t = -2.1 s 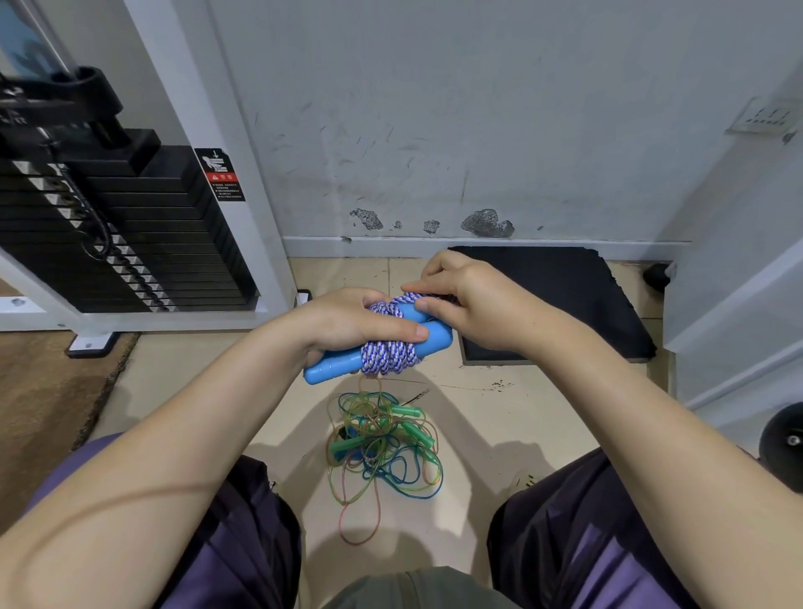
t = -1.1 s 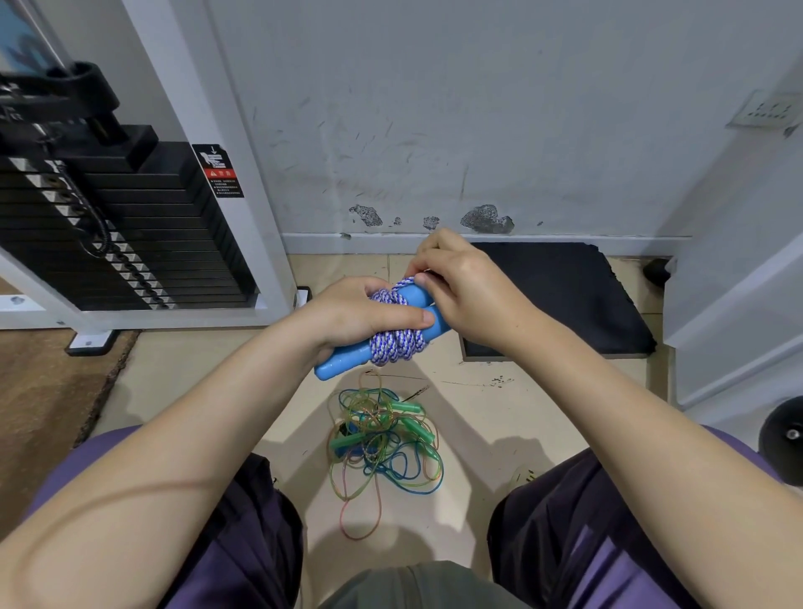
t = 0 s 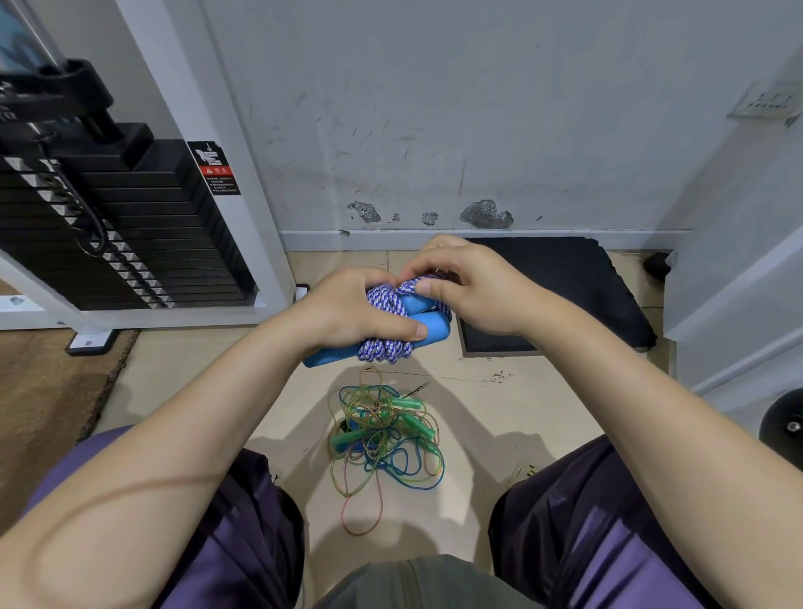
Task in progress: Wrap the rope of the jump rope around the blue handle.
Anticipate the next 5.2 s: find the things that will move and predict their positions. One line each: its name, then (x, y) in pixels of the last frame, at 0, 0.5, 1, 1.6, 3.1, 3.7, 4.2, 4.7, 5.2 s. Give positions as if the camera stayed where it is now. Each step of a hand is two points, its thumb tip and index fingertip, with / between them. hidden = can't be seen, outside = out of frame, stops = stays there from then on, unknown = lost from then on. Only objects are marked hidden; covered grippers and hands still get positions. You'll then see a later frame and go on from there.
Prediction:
purple-white jump rope with light blue handles: (386, 323) (386, 320) (383, 319) (386, 326) (378, 289) (382, 339) (380, 370) (392, 328) (382, 266)
left hand: (430, 335)/(411, 309) (430, 328)/(411, 302) (421, 319)/(404, 300) (420, 322)/(406, 305) (407, 301)/(385, 278) (416, 331)/(414, 312) (428, 296)/(426, 304) (385, 253)/(383, 266) (327, 210)/(334, 217)
right hand: (416, 285)/(399, 280) (420, 276)/(404, 274) (422, 286)/(424, 276) (418, 290)/(410, 284) (418, 291)/(452, 308) (445, 240)/(452, 269) (431, 250)/(444, 280) (415, 254)/(421, 267) (409, 255)/(417, 297)

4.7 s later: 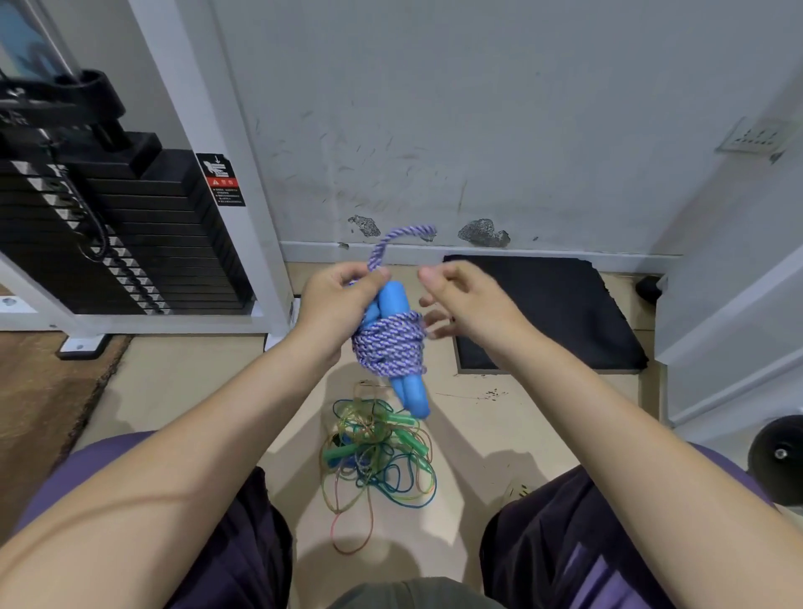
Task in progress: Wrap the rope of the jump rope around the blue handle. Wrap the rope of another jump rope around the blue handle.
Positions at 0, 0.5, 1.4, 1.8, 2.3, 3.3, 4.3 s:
purple-white jump rope with light blue handles: (390, 343) (383, 282) (429, 365) (408, 351) stops
yellow-orange jump rope with blue handles: (361, 434) (361, 434) (361, 434) (361, 434) (351, 454) (386, 307) (422, 375)
tangled jump ropes with green handles: (379, 457) (379, 457) (379, 457) (379, 457) (376, 470) (414, 451) (402, 470)
left hand: (388, 270)/(386, 283) (333, 227)/(340, 234) (411, 349)/(407, 348) (385, 378)/(367, 370) (378, 431)/(372, 427) (420, 243)/(408, 249) (433, 330)/(416, 320)
right hand: (418, 273)/(423, 286) (413, 274)/(419, 315) (446, 350)/(448, 358) (416, 381)/(424, 384) (375, 421)/(388, 428) (413, 266)/(434, 268) (435, 290)/(436, 293)

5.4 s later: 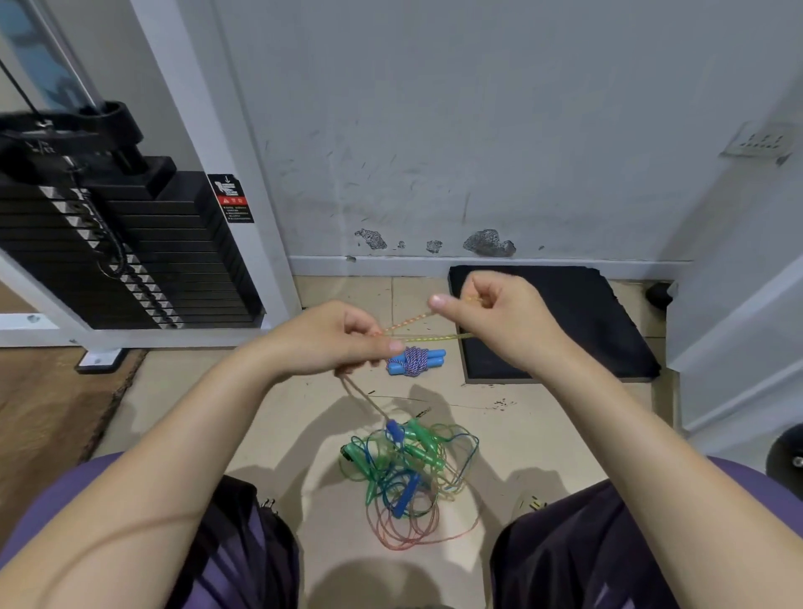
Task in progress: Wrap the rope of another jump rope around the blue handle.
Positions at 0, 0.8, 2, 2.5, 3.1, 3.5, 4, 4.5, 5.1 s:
yellow-orange jump rope with blue handles: (383, 364) (406, 414) (435, 359) (380, 378) (392, 362) (372, 356) (352, 358) (344, 375) (340, 356)
left hand: (407, 348)/(377, 364) (398, 345)/(401, 362) (427, 353)/(438, 340) (414, 357)/(413, 370) (399, 308)/(409, 318) (395, 303)/(407, 309) (409, 339)/(403, 362) (409, 338)/(407, 361) (380, 317)/(376, 345)
right hand: (431, 298)/(478, 319) (400, 351)/(402, 346) (443, 303)/(440, 307) (444, 306)/(439, 309) (437, 324)/(433, 329) (427, 332)/(423, 334) (453, 294)/(457, 303) (407, 356)/(426, 332) (476, 286)/(474, 285)

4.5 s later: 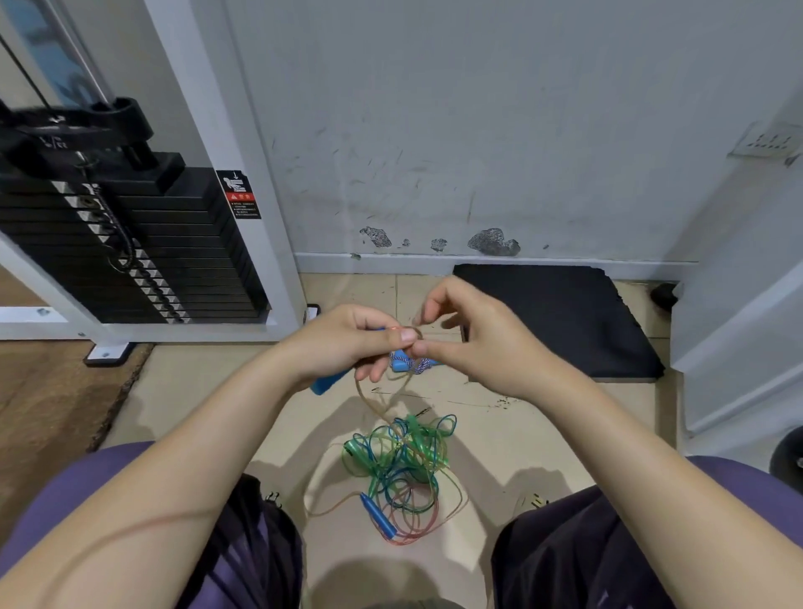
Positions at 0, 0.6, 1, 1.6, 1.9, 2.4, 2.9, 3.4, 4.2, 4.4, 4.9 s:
yellow-orange jump rope with blue handles: (351, 367) (347, 350) (347, 373) (339, 378) (315, 348) (332, 368) (316, 349) (323, 360) (352, 361) (321, 359) (330, 351)
left hand: (415, 333)/(412, 356) (386, 312)/(382, 339) (414, 332)/(413, 361) (417, 326)/(408, 362) (370, 293)/(373, 326) (404, 310)/(394, 339) (372, 299)/(370, 328) (385, 313)/(388, 336) (403, 340)/(410, 345) (381, 338)/(388, 349) (392, 321)/(401, 335)
right hand: (413, 351)/(432, 327) (481, 282)/(480, 282) (402, 357)/(426, 339) (396, 362)/(427, 329) (451, 291)/(457, 300) (415, 346)/(420, 313) (465, 291)/(463, 290) (453, 298)/(450, 304) (407, 348)/(412, 326) (435, 310)/(444, 317) (439, 311)/(441, 316)

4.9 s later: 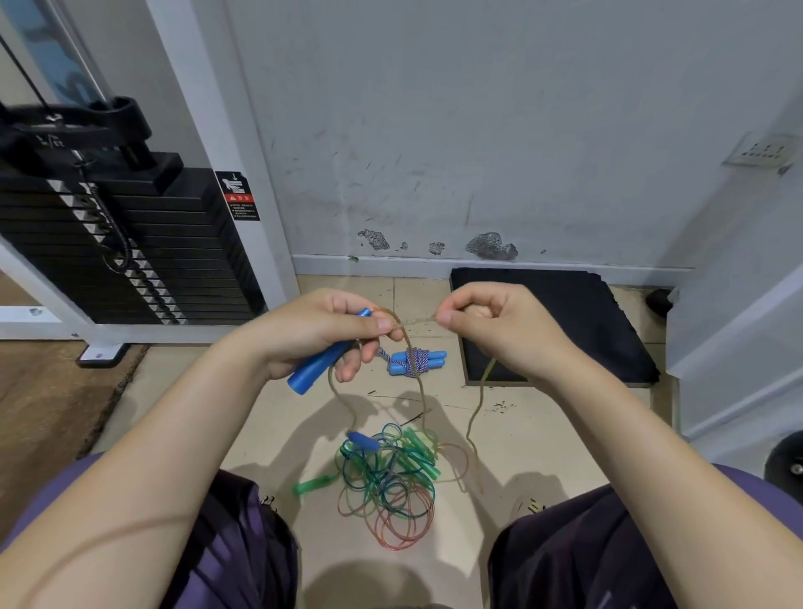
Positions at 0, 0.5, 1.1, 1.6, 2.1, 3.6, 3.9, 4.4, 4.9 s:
yellow-orange jump rope with blue handles: (330, 355) (332, 360) (346, 363) (356, 365) (374, 363) (332, 255) (377, 327) (426, 382) (418, 333)
left hand: (392, 326)/(402, 340) (392, 329)/(403, 341) (401, 330)/(410, 343) (400, 329)/(405, 334) (414, 358)/(424, 332) (346, 252)/(356, 274) (394, 353)/(375, 346) (442, 384)/(427, 402) (406, 325)/(407, 341)
right hand: (440, 316)/(441, 321) (469, 296)/(468, 297) (445, 315)/(454, 304) (460, 296)/(463, 294) (445, 297)/(457, 299) (468, 295)/(476, 290) (426, 344)/(431, 342) (413, 346)/(432, 336) (429, 322)/(430, 315)

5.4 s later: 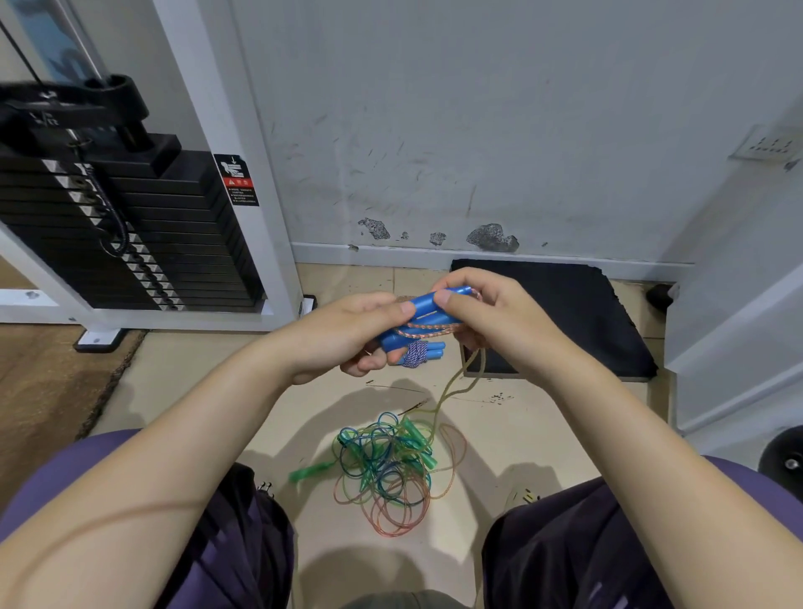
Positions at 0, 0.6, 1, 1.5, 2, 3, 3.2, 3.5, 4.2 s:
yellow-orange jump rope with blue handles: (418, 320) (408, 276) (399, 296) (430, 331) (417, 347) (430, 352) (424, 329) (427, 350) (408, 278)
left hand: (415, 307)/(411, 330) (391, 272)/(392, 281) (393, 286)/(381, 294) (428, 307)/(425, 328) (435, 336)/(406, 360) (443, 360)/(429, 368) (437, 331)/(417, 349) (434, 348)/(416, 386) (407, 273)/(410, 317)
right hand: (432, 292)/(430, 300) (412, 320)/(396, 343) (413, 318)/(426, 332) (430, 290)/(447, 311) (416, 298)/(438, 321) (420, 312)/(434, 324) (423, 299)/(434, 327) (417, 315)/(442, 338) (427, 305)/(421, 327)

